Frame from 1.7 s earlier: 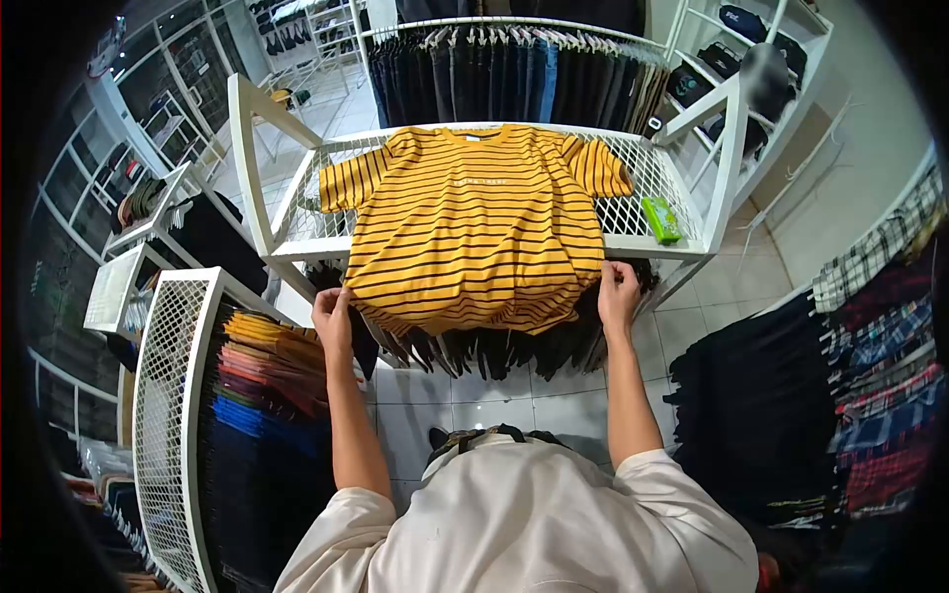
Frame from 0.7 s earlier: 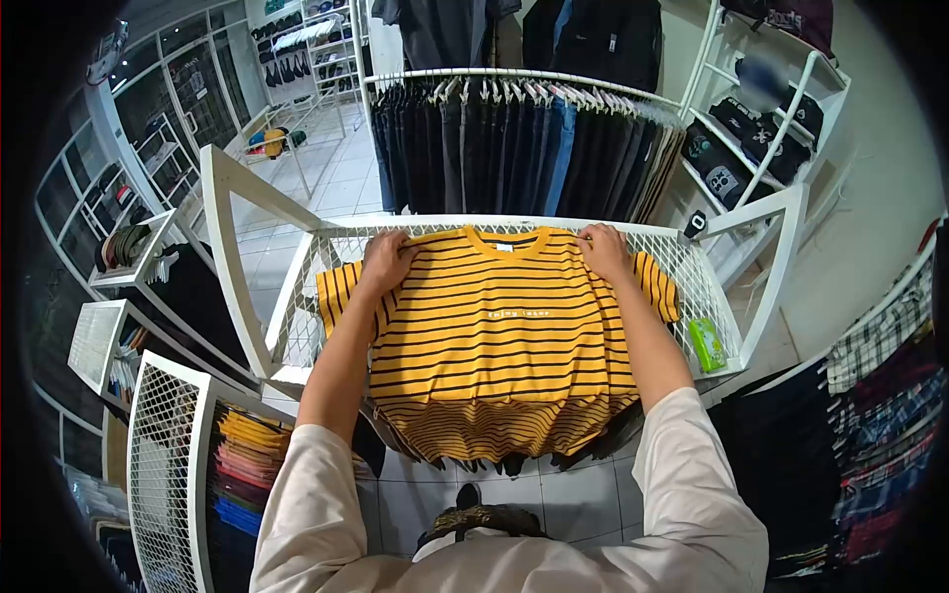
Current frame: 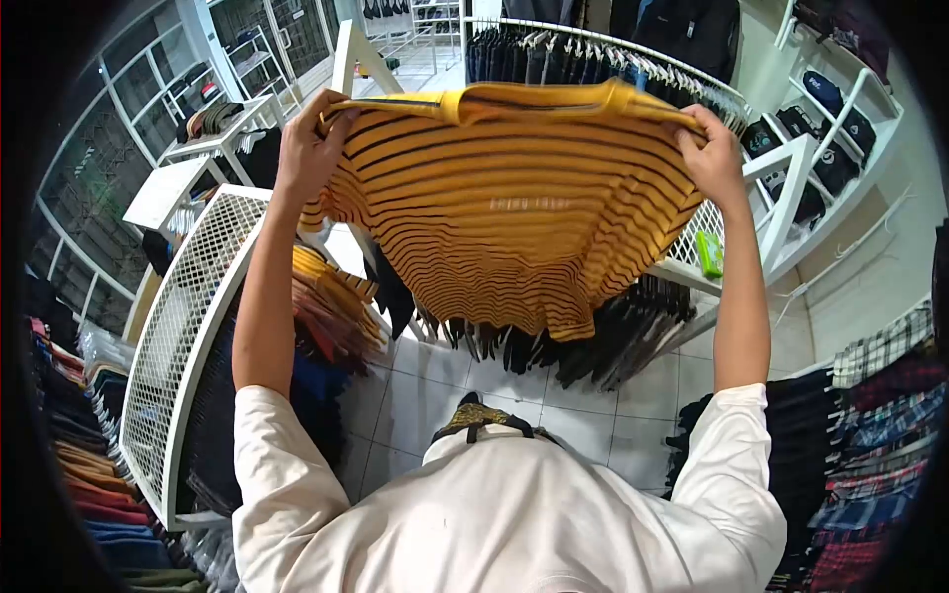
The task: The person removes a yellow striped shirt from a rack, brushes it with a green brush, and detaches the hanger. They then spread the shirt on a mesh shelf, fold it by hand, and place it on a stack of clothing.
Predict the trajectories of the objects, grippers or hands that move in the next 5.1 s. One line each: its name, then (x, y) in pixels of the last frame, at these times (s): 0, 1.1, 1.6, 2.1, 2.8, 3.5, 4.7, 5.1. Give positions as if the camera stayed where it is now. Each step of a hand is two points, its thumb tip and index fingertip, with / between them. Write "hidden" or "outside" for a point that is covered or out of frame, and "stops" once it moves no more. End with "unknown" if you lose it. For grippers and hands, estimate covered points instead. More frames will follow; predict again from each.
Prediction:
yellow shirt with black stripes: (516, 222) (479, 237) (523, 290) (582, 252) (497, 212) (544, 166) (537, 208) (528, 219)
left hand: (355, 107)/(350, 104) (485, 134)/(525, 113) (472, 179)/(478, 140) (619, 101)/(623, 106) outside (360, 39)/(358, 45) (402, 122)/(412, 125) (416, 130)/(425, 115)
right hand: (669, 129)/(670, 123) (560, 234)/(566, 190) (592, 174)/(580, 160) (598, 274)/(600, 250) (604, 318)/(608, 307) (765, 188)/(758, 187) (678, 185)/(679, 183) (670, 187)/(672, 187)

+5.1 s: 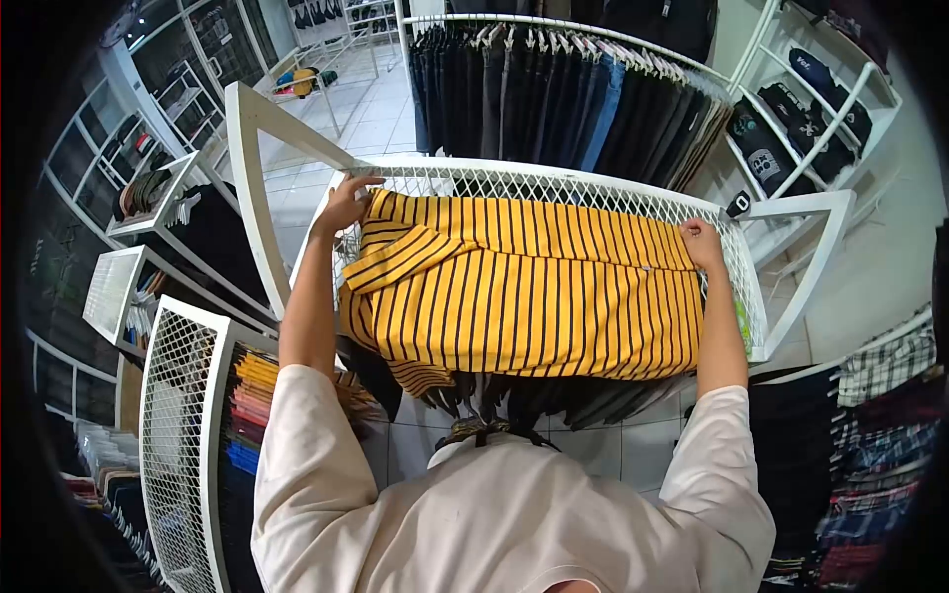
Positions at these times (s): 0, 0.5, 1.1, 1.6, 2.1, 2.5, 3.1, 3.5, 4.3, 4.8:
yellow shirt with black stripes: (522, 294) (527, 271) (517, 275) (503, 291) (495, 289) (499, 292) (512, 298) (526, 332) (551, 280) (518, 267)
left hand: (365, 199)/(373, 175) (355, 161)/(367, 150) (352, 257)/(343, 253) (331, 261)/(323, 262) (335, 301)/(318, 313) (336, 326)/(343, 344) (409, 399)/(403, 381) (340, 434)/(353, 407) (338, 189)/(357, 186) (334, 295)/(319, 287)
right hand: (681, 228)/(682, 225) (696, 199)/(699, 202) (430, 231)/(440, 206) (448, 245)/(452, 234) (449, 209)/(469, 209) (461, 350)/(464, 335) (506, 385)/(506, 359) (585, 369)/(577, 360) (714, 270)/(721, 255) (651, 292)/(664, 277)

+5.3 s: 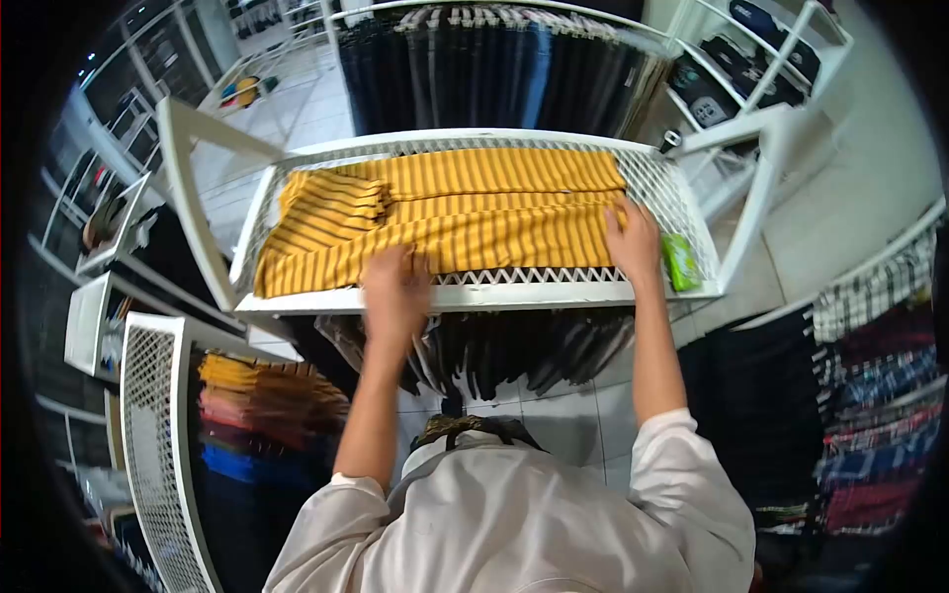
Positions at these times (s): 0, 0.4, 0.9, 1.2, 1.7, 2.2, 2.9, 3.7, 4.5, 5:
yellow shirt with black stripes: (452, 215) (470, 219) (436, 213) (384, 213) (337, 240) (339, 241) (342, 153) (393, 248) (373, 335) (346, 387)
left hand: (422, 260)/(410, 250) (632, 259)/(626, 246) (540, 196)/(540, 201) (311, 220)/(319, 221) (243, 277)/(248, 284) (255, 271)/(243, 284) (264, 248)/(260, 227) (356, 320)/(361, 314) (310, 379)/(328, 368) (288, 402)/(294, 384)
right hand: (609, 211)/(617, 201) (606, 155)/(604, 148) (582, 110)/(573, 111) (422, 95)/(421, 97) (290, 161)/(302, 158) (299, 172)/(307, 166) (489, 119)/(476, 97) (514, 297)/(521, 279) (461, 336)/(440, 317) (378, 358)/(368, 345)

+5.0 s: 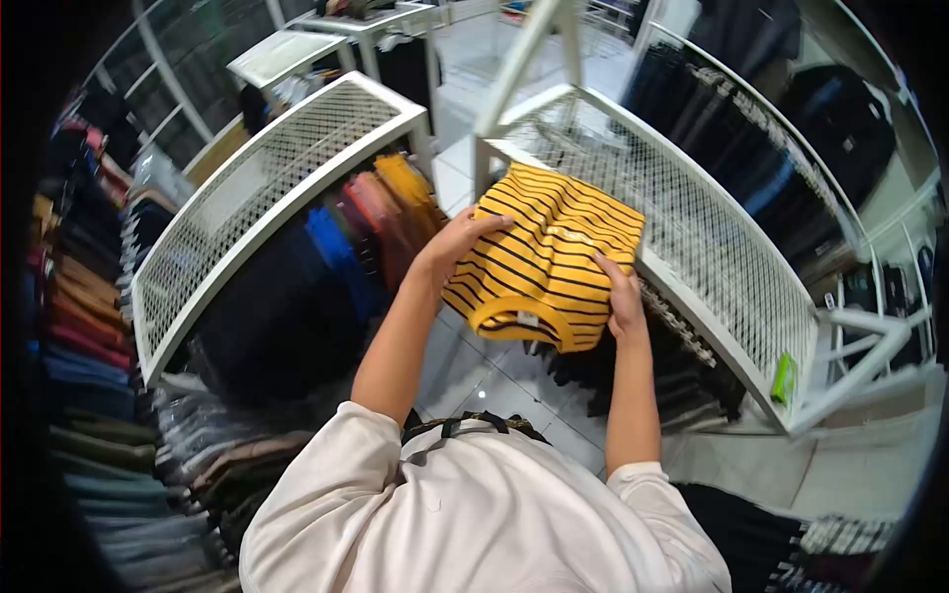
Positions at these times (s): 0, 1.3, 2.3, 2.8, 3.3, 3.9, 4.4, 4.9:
yellow shirt with black stripes: (549, 255) (155, 293) stops
yellow striped shirt on black hanger: hidden hidden hidden (447, 227) (447, 227) (435, 209) (424, 203) (426, 200)
left hand: (511, 219)/(516, 217) (138, 335)/(133, 340) (158, 365)/(148, 360) (334, 305)/(320, 288) (431, 288)/(417, 272) (408, 201)/(408, 187) (400, 207)/(403, 191) (405, 203)/(411, 176)
right hand: (600, 255)/(592, 244) (172, 281)/(181, 262) (195, 311)/(189, 301) (354, 276)/(355, 268) (446, 245)/(446, 240) (432, 205)/(437, 196) (409, 228)/(419, 208) (422, 182)/(425, 179)

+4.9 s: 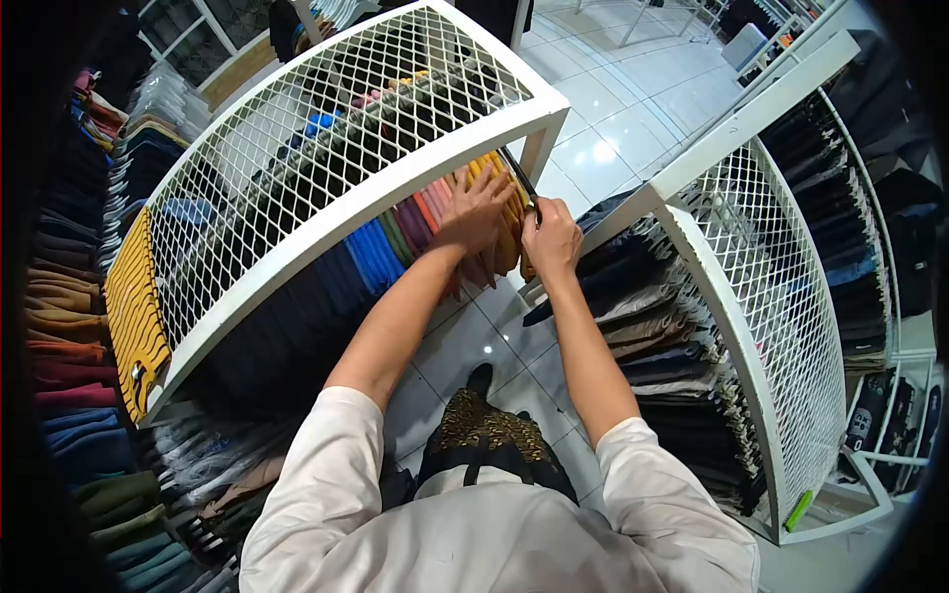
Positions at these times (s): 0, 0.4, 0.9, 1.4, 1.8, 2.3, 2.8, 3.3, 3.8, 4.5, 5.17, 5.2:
yellow striped shirt on black hanger: (522, 219) (523, 222) (507, 223) (506, 221) (504, 226) (501, 221) (502, 221) (507, 220) (511, 221) (531, 273) (606, 375) (611, 382)
left hand: (493, 221)/(509, 183) (496, 221)/(513, 186) (490, 222)/(502, 190) (492, 232)/(500, 188) (488, 233)/(499, 190) (486, 233)/(496, 184) (486, 234)/(495, 184) (490, 232)/(498, 182) (489, 231)/(494, 184) (496, 245)/(499, 204) (599, 307)/(611, 260) (609, 312)/(624, 267)
right hand: (535, 211)/(537, 203) (539, 199)/(543, 191) (523, 186)/(530, 180) (524, 187)/(529, 172) (510, 187)/(518, 172) (501, 191)/(505, 189) (498, 193)/(500, 183) (505, 199)/(509, 192) (514, 221)/(519, 209) (541, 290)/(558, 295) (666, 429)/(673, 423) (673, 435)/(679, 429)

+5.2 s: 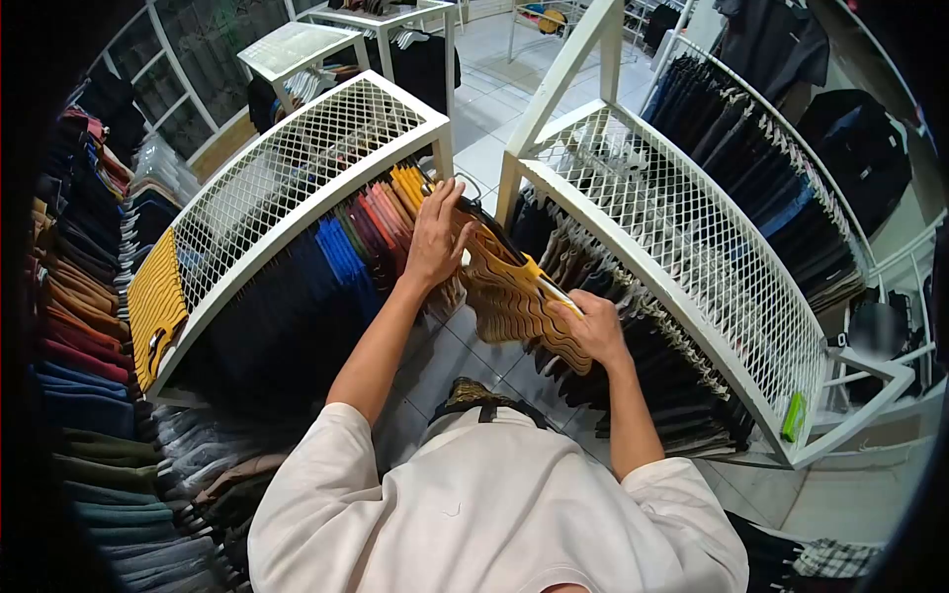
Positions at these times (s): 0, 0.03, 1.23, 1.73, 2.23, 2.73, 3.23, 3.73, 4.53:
yellow striped shirt on black hanger: (512, 296) (517, 301) (724, 413) (725, 414) (717, 433) (701, 425) (701, 418) stops
green brush: (793, 417) (793, 417) (794, 415) (808, 460) (777, 509) (780, 502) (778, 479) (774, 471) (762, 432)
left hand: (470, 223)/(461, 184) (475, 222)/(468, 184) (786, 348)/(766, 331) (786, 345)/(761, 335) (778, 361)/(756, 352) (756, 354)/(735, 349) (743, 340)/(720, 339) (736, 332)/(713, 327) (712, 384)/(735, 377)
right hand: (552, 305)/(567, 310) (559, 308)/(574, 313) (804, 414)/(810, 411) (807, 461)/(829, 465) (775, 493)/(792, 514) (778, 491)/(802, 508) (775, 471)/(801, 486) (771, 462)/(799, 476) (754, 440)/(796, 431)

